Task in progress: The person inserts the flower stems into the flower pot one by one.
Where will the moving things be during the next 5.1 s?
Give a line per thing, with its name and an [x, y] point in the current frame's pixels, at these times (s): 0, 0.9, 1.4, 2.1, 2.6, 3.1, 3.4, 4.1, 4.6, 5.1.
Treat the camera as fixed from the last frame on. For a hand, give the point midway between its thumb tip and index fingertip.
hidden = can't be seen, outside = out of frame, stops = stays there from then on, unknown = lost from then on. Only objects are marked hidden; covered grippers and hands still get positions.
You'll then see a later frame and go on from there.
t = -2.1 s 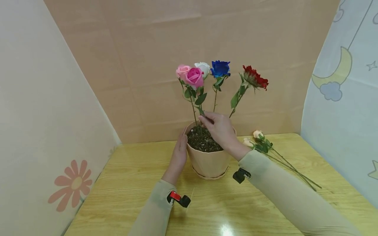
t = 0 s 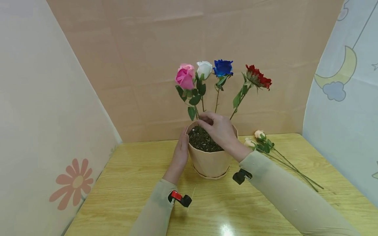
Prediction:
right hand: [201, 119] [201, 124] [200, 123] [205, 120] [232, 123] [265, 130] [279, 137] [293, 151] [296, 156] [296, 160]

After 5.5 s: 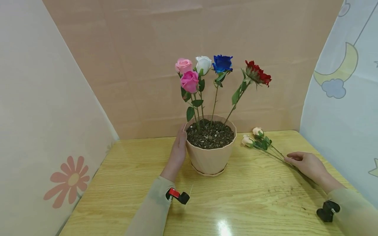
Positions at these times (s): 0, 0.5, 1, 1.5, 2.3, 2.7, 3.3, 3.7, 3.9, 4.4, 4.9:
peach rose with dense leaves: [278, 151] [278, 151] [281, 149] [280, 140] [284, 126] [293, 115] [292, 95] [280, 82] [268, 78] [240, 76] [219, 84]
right hand: [291, 159] [290, 161] [293, 159] [293, 153] [289, 143] [289, 137] [284, 124] [270, 114] [260, 110] [234, 106] [218, 108]

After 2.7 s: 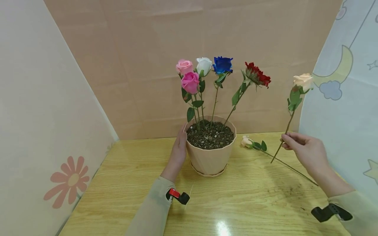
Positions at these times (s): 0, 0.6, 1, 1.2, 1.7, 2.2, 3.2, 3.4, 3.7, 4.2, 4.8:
peach rose with dense leaves: [292, 115] [291, 96] [279, 83] [268, 79] [240, 77] [220, 85] [210, 93] [209, 94] stops
right hand: [289, 137] [283, 125] [269, 115] [259, 111] [234, 107] [218, 109] [210, 115] stops

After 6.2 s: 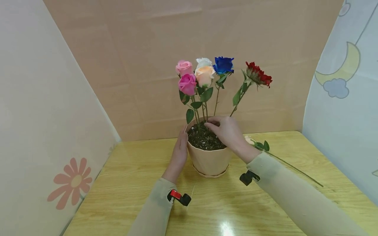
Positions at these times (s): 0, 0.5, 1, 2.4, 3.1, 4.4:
right hand: [208, 123] [208, 122] [217, 120] [279, 138] [288, 152] [284, 160]

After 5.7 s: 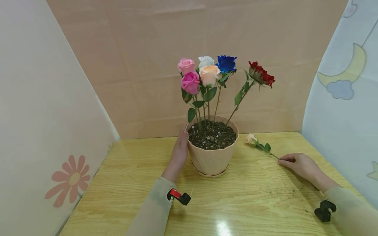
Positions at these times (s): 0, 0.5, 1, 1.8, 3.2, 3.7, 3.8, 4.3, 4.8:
peach rose with sparse leaves: [276, 157] [277, 154] [283, 142] [299, 113] [241, 85] [226, 91] [224, 93] [220, 97] [219, 98]
right hand: [284, 163] [287, 161] [291, 151] [293, 133] [235, 104] [223, 108] [222, 109] [219, 112] [218, 113]

